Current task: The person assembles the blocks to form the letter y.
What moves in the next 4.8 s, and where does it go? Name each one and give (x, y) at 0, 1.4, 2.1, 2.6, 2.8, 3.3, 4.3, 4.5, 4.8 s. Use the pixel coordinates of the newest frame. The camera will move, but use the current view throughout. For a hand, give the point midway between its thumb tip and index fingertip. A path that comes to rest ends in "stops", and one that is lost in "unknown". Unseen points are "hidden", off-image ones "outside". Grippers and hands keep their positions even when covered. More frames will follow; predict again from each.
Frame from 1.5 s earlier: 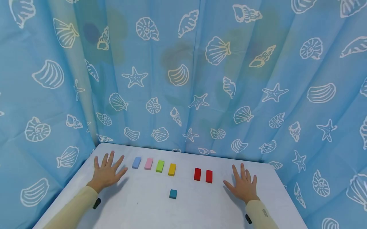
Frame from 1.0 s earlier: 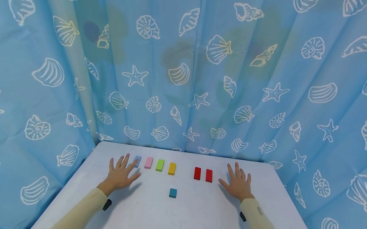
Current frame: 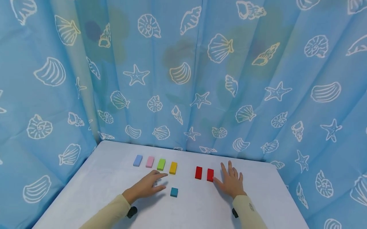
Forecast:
teal cube block: (174, 192) (176, 192) (177, 193) (182, 193) (186, 194) (189, 195) (197, 194) (199, 195) (201, 195)
left hand: (170, 179) (181, 187) (181, 189) (185, 189) (188, 190) (191, 191) (198, 190) (200, 191) (201, 191)

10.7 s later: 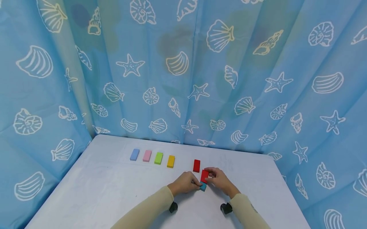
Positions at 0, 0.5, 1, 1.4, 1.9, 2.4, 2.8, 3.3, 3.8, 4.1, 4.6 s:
right hand: (207, 172) (207, 172) (207, 172) (208, 170) (208, 167) (208, 166) (206, 163) (206, 162) (206, 163) stops

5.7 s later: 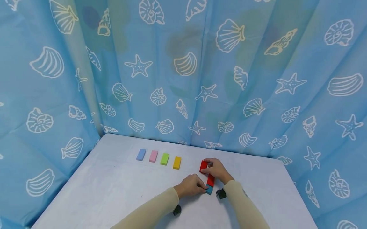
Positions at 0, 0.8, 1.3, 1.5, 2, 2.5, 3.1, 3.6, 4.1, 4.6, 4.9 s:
red rectangular block: (204, 167) (207, 163) (212, 164) (213, 165) stops
right hand: (205, 164) (209, 160) (214, 161) (215, 162) (217, 163) (216, 164) (216, 164) (218, 163) (215, 169) stops

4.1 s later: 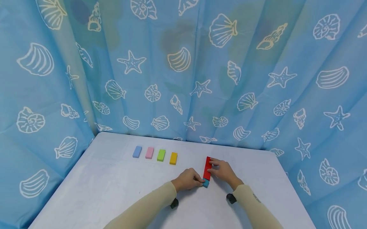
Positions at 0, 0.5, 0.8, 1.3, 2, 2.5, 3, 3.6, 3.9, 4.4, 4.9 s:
left hand: (206, 181) (206, 181) (205, 181) (205, 181) (205, 181) (205, 180) (199, 175) (174, 166) (164, 158) (157, 156) (155, 152)

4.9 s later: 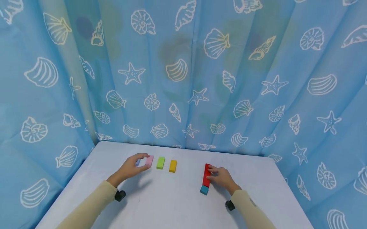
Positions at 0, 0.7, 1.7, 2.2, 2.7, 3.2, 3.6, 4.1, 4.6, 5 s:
left hand: (154, 159) (159, 152) (172, 152) (179, 157) (180, 160) stops

